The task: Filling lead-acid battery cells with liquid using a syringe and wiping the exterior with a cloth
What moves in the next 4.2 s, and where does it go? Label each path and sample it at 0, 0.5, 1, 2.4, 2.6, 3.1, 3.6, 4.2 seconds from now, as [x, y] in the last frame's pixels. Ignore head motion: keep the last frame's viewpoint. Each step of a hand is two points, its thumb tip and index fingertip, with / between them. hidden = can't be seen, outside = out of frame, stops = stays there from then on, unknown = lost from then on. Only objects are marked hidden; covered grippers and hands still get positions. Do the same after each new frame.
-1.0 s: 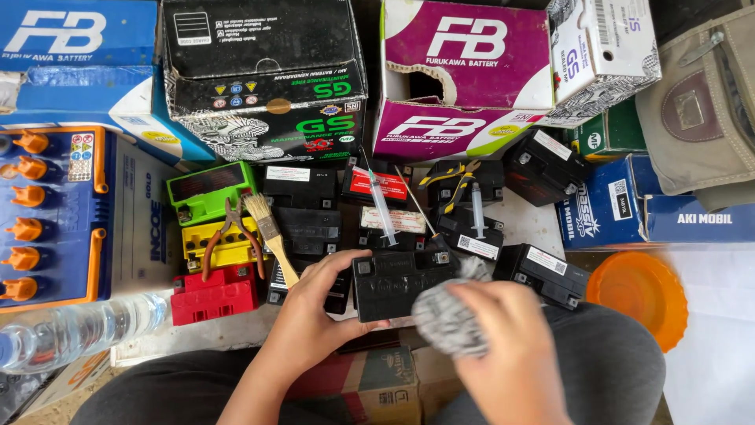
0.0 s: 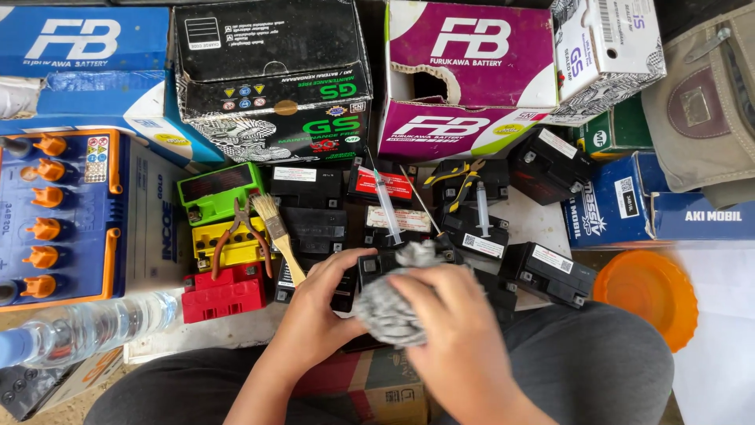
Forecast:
black battery with white handwritten marking: [407, 277] [408, 282] [411, 279] [392, 297] [395, 298] stops
grey checkered cloth: [395, 302] [422, 301] [483, 247] [384, 301] [413, 344] [406, 347] [394, 334] [418, 319]
left hand: [384, 317]/[373, 255] [428, 340]/[348, 275] [470, 335]/[348, 292] [419, 351]/[345, 244] [416, 338]/[354, 243] [409, 336]/[359, 247] [407, 345]/[362, 251] [415, 360]/[365, 253]
right hand: [412, 322]/[395, 276] [428, 316]/[423, 277] [482, 250]/[491, 220] [415, 309]/[383, 278] [460, 379]/[402, 338] [418, 368]/[390, 345] [410, 354]/[379, 320] [443, 336]/[414, 295]

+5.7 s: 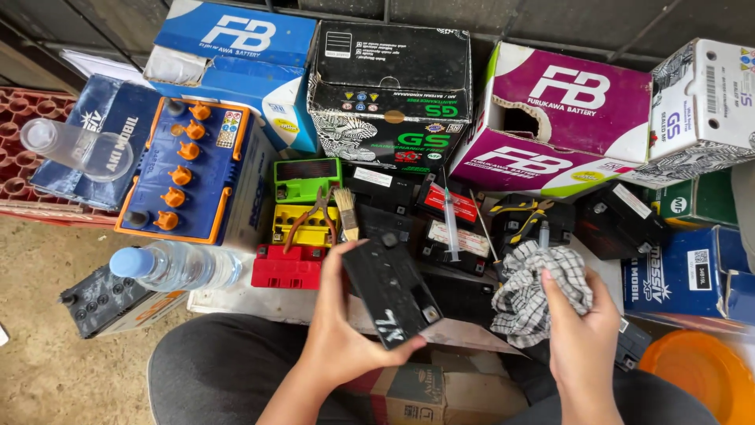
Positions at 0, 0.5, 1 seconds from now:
black battery with white handwritten marking: [390, 290] [390, 284] [369, 293]
grey checkered cloth: [537, 293] [545, 291] [472, 227]
left hand: [420, 342]/[358, 243] [426, 327]/[349, 241] [418, 347]/[321, 248]
right hand: [548, 272]/[558, 259] [548, 285]/[574, 262] [482, 238]/[485, 201]

